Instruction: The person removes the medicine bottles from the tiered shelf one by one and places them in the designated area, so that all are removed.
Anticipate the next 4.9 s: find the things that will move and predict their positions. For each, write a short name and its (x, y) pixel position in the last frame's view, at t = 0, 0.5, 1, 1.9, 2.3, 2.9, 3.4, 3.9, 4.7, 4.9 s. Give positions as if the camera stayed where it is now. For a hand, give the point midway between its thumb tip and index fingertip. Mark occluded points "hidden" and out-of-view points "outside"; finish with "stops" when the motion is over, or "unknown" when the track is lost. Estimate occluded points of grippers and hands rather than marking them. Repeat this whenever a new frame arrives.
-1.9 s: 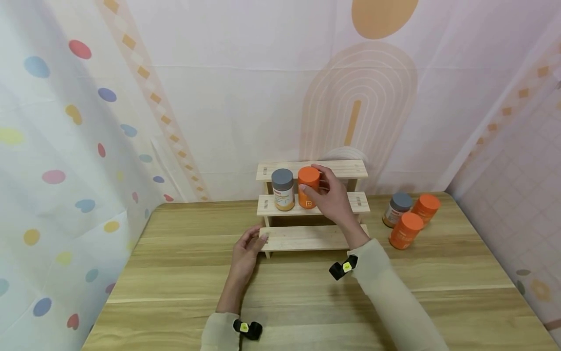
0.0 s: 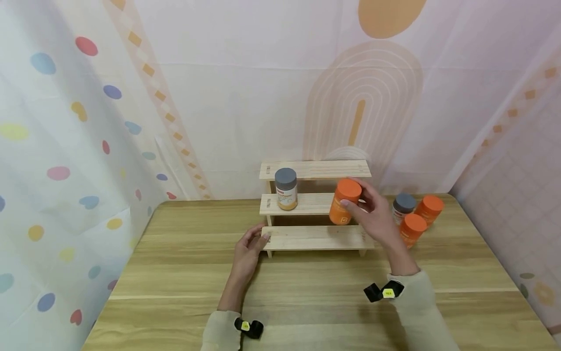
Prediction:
orange medicine bottle: (345, 202) (361, 204) (382, 203) (417, 204) (431, 205) (447, 209) (449, 219) (441, 229) (438, 233) (438, 233)
right hand: (332, 191) (348, 193) (371, 193) (408, 193) (422, 196) (437, 200) (439, 209) (430, 220) (426, 225) (426, 224)

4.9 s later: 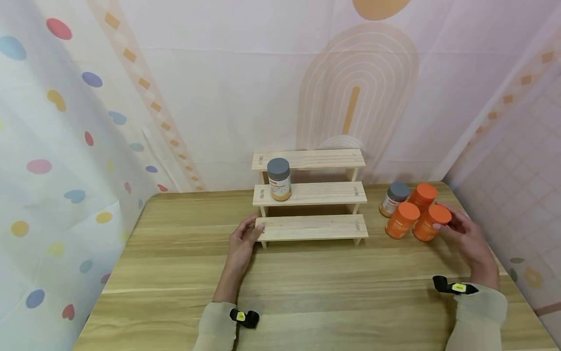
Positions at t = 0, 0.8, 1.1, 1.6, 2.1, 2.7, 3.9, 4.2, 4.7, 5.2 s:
right hand: (420, 214) (425, 197) (414, 191) (392, 189) (361, 192) (330, 197) (284, 179) (274, 175) (265, 170) (262, 171)

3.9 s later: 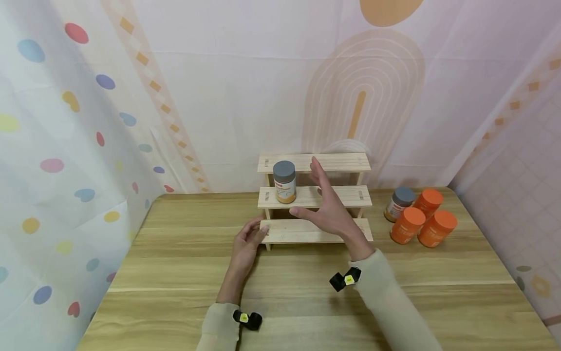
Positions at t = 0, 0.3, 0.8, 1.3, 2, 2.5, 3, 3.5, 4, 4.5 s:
white medicine bottle with gray cap: (285, 182) (285, 182) (285, 182) (284, 184) (290, 193) (302, 198) (319, 205) (341, 207) (361, 212) (376, 216)
right hand: (290, 181) (280, 177) (271, 172) (267, 173) (275, 181) (287, 187) (305, 193) (329, 196) (350, 200) (365, 206)

